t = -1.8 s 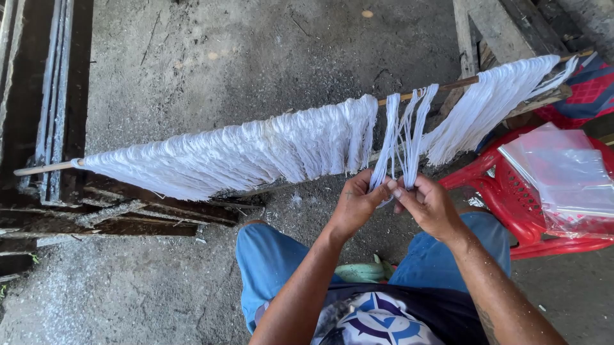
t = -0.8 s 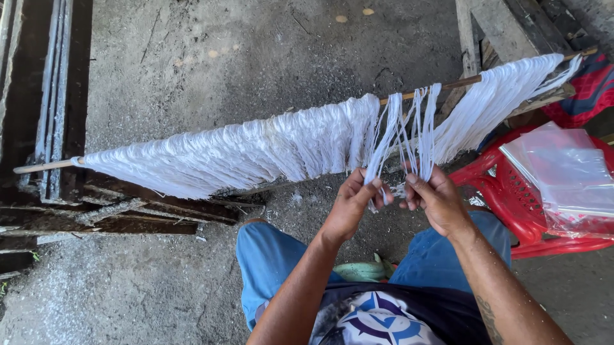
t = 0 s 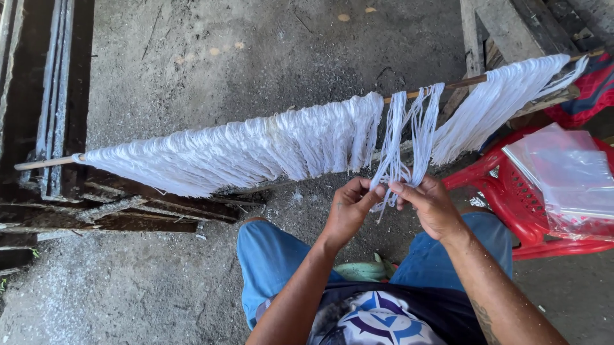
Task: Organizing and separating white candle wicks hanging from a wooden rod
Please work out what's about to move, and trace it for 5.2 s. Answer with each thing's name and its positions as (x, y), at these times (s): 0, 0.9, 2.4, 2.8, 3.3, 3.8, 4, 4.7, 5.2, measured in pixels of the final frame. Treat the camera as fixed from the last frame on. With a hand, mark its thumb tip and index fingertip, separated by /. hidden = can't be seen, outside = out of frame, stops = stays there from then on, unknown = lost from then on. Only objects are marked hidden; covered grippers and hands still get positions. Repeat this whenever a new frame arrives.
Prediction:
left hand: (385, 190)/(381, 189) (373, 195)/(368, 195) (384, 212)/(380, 210) (382, 212)/(376, 210) (382, 189)/(380, 187) (382, 185)/(382, 186) (382, 186)/(381, 186) (368, 178)/(375, 182) (366, 202)/(368, 191)
right hand: (393, 185)/(395, 186) (383, 185)/(380, 179) (382, 198)/(385, 199) (388, 197)/(389, 197) (386, 199)/(386, 196) (389, 197)/(391, 198) (392, 197)/(394, 198) (394, 198)/(395, 200) (400, 195)/(401, 197)

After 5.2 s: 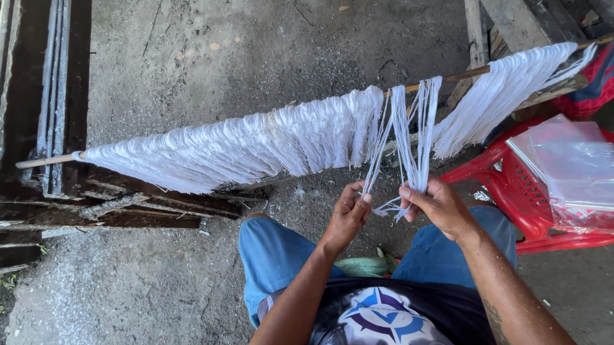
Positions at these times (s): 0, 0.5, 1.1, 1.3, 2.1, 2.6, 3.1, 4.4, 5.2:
bunch of white candle wicks: (406, 140) (411, 139) (459, 129) (548, 107) hidden hidden hidden hidden hidden
bunch of white candle wicks: hidden hidden hidden hidden (377, 116) (407, 113) (411, 111) (420, 138) (413, 142)
left hand: (367, 196)/(369, 186) (366, 202)/(375, 219) (395, 227)/(396, 219) (392, 211)/(393, 210) (362, 104)/(366, 92) (372, 110)/(362, 92) (369, 112)/(361, 94) (400, 160)/(404, 146) (413, 177)/(414, 179)
right hand: (402, 189)/(402, 192) (417, 174)/(417, 186) (467, 166)/(463, 166) (565, 138)/(562, 140) (392, 110)/(389, 101) (416, 95)/(419, 95) (409, 109)/(404, 109) (415, 180)/(406, 186) (420, 170)/(417, 168)

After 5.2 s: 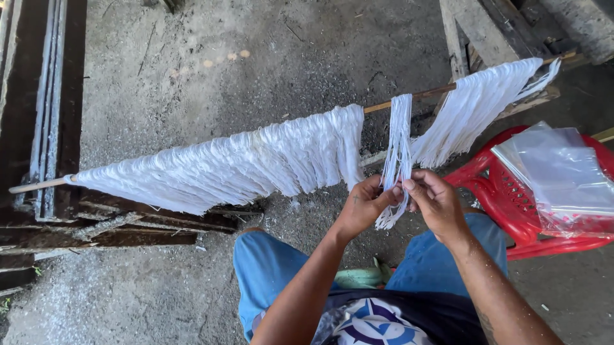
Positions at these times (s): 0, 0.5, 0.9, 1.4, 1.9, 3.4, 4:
left hand: (399, 188)/(400, 190) (405, 183)/(402, 185) (381, 183)/(379, 178) (382, 194)/(380, 191) (390, 184)/(388, 182) (374, 183)/(379, 206) (381, 199)/(379, 219)
right hand: (406, 181)/(404, 179) (407, 192)/(412, 195) (417, 184)/(423, 184) (425, 169)/(427, 169) (391, 184)/(391, 184) (389, 179)/(387, 179) (381, 194)/(380, 188)

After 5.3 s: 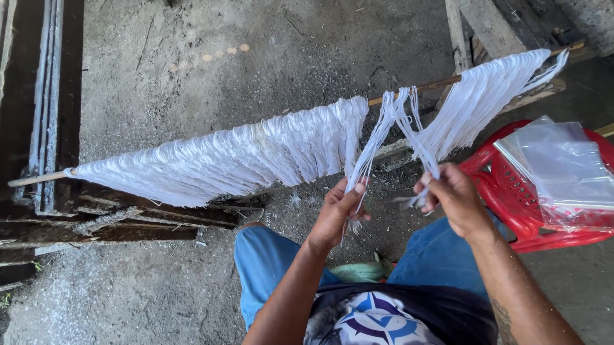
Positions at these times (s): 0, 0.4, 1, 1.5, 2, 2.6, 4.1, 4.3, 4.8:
bunch of white candle wicks: (386, 139) (388, 147) (388, 147) (389, 152) (387, 148) (382, 147) (389, 143) (388, 146) (390, 149)
left hand: (363, 186)/(370, 184) (386, 197)/(387, 196) (381, 185)/(380, 186) (397, 186)/(395, 188) (390, 189)/(383, 191) (379, 199)/(378, 199) (387, 176)/(385, 177) (391, 177)/(388, 177) (400, 187)/(400, 189)
right hand: (423, 177)/(425, 175) (384, 193)/(382, 187) (384, 208)/(386, 207) (413, 187)/(408, 181) (408, 182)/(407, 181) (405, 184)/(401, 182) (420, 176)/(415, 175) (401, 202)/(395, 205) (396, 169)/(386, 165)

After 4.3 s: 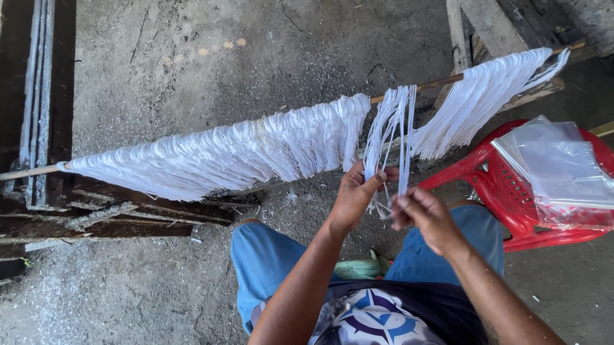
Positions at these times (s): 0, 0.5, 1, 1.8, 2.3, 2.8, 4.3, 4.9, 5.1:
left hand: (391, 174)/(389, 174) (401, 184)/(401, 187) (356, 169)/(361, 171) (363, 194)/(359, 192) (359, 204)/(364, 210) (378, 196)/(373, 196) (352, 181)/(356, 183) (377, 192)/(375, 191) (375, 196)/(374, 196)
right hand: (401, 199)/(394, 202) (396, 166)/(387, 163) (409, 171)/(404, 176) (393, 184)/(396, 186) (412, 174)/(413, 172) (382, 191)/(384, 191) (391, 187)/(392, 188) (388, 203)/(391, 202) (390, 200)/(394, 197)

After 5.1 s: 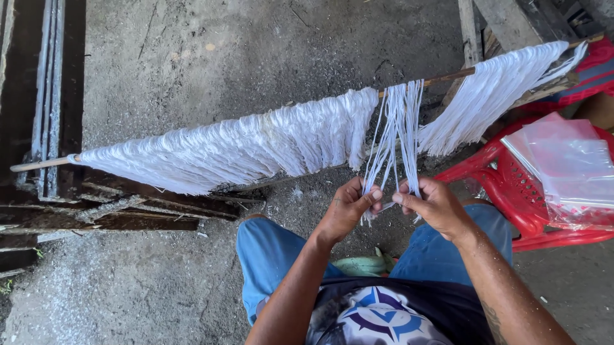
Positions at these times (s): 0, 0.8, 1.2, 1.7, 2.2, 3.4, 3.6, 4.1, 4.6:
left hand: (381, 193)/(380, 192) (380, 206)/(376, 203) (387, 210)/(384, 207) (386, 217)/(381, 208) (382, 215)/(377, 218) (392, 192)/(392, 188) (389, 187)/(388, 187) (391, 188)/(390, 185) (385, 192)/(385, 190)
right hand: (396, 197)/(400, 194) (396, 193)/(395, 193) (391, 200)/(390, 197) (393, 199)/(391, 197) (396, 206)/(395, 195) (385, 198)/(391, 206) (392, 195)/(396, 206) (389, 192)/(394, 204) (393, 185)/(394, 192)

